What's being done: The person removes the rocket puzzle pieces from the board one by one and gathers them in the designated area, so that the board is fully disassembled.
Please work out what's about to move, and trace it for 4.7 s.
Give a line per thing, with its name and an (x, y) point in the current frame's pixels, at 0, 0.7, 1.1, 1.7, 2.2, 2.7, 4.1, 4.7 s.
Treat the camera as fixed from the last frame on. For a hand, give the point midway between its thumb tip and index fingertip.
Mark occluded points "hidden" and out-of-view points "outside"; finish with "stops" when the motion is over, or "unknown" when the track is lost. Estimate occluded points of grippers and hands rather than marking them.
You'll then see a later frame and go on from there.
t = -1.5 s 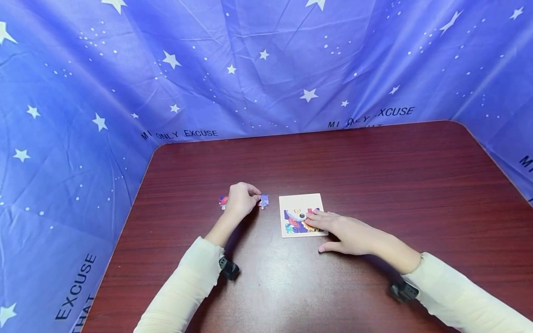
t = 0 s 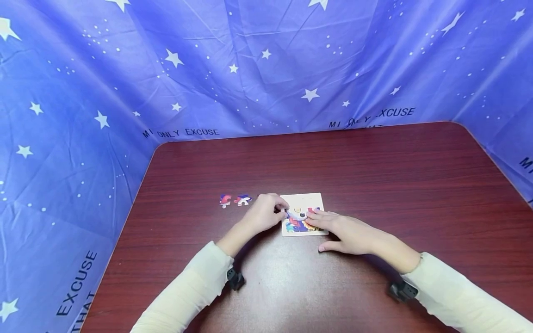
white and purple puzzle piece: (291, 214) (292, 214) (292, 214) (292, 213) (292, 214) (292, 214) (289, 206) (280, 210)
left hand: (291, 213) (293, 216) (293, 216) (293, 216) (293, 216) (293, 217) (291, 208) (280, 212)

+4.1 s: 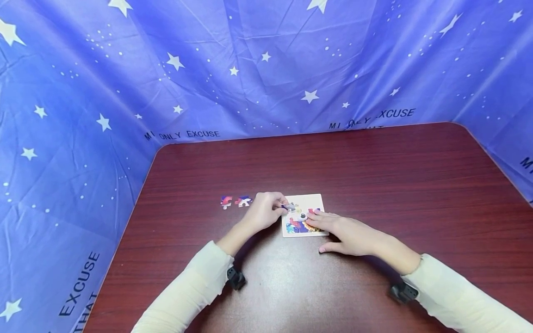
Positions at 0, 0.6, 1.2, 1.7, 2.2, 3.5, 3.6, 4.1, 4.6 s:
white and purple puzzle piece: (289, 207) (281, 211) (265, 211) (243, 212) (224, 215) stops
left hand: (291, 209) (281, 212) (264, 210) (241, 212) (221, 215) (220, 216) (220, 215) (219, 217) (223, 207)

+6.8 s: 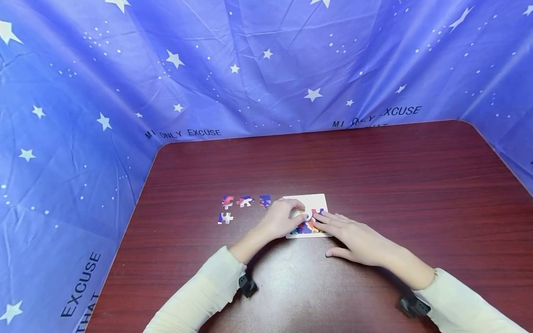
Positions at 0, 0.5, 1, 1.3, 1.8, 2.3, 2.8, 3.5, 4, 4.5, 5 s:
rocket window puzzle piece: (307, 216) (308, 217) (307, 218) (307, 217) (308, 218) (308, 217) (301, 219) (286, 219) (274, 220) (258, 222) (242, 220)
left hand: (310, 213) (311, 212) (310, 211) (309, 209) (311, 212) (311, 214) (304, 213) (288, 213) (274, 216) (258, 220) (243, 217)

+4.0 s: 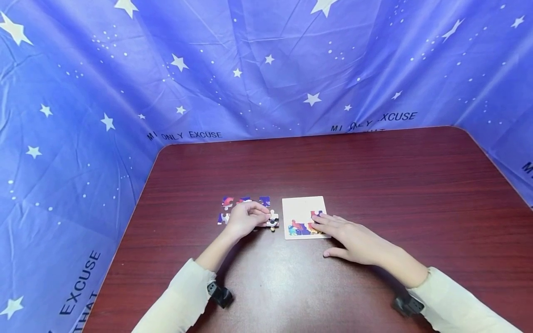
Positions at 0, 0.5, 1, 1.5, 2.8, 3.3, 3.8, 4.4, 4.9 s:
rocket window puzzle piece: (273, 220) (257, 222) (242, 220) stops
left hand: (273, 216) (257, 220) (243, 217) (245, 215) (247, 212) (275, 210) (306, 215) (315, 217) (316, 219)

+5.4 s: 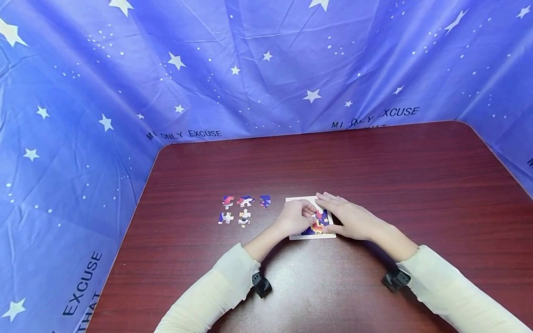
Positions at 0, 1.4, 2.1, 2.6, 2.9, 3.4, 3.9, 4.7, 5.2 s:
red and purple puzzle piece: (321, 216) (323, 218) (320, 216) (308, 216) (302, 214) (280, 211) (266, 215) stops
left hand: (320, 218) (324, 216) (320, 214) (307, 215) (300, 213) (280, 209) (266, 213) stops

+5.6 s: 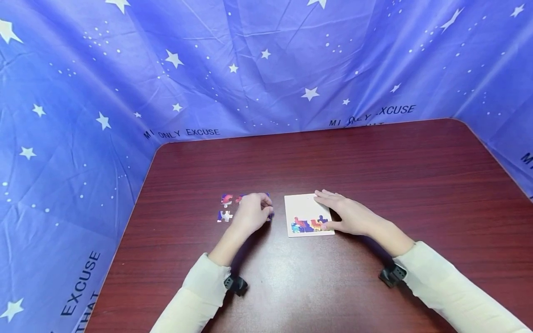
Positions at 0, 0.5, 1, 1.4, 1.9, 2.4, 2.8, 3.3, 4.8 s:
teal and red puzzle piece: (297, 227) (297, 227) (297, 226) (297, 227) (297, 228) (297, 226) (298, 226) (302, 224) (266, 224)
left hand: (276, 208) (300, 220) (301, 223) (300, 223) (301, 222) (299, 221) (300, 221) (306, 220) (267, 221)

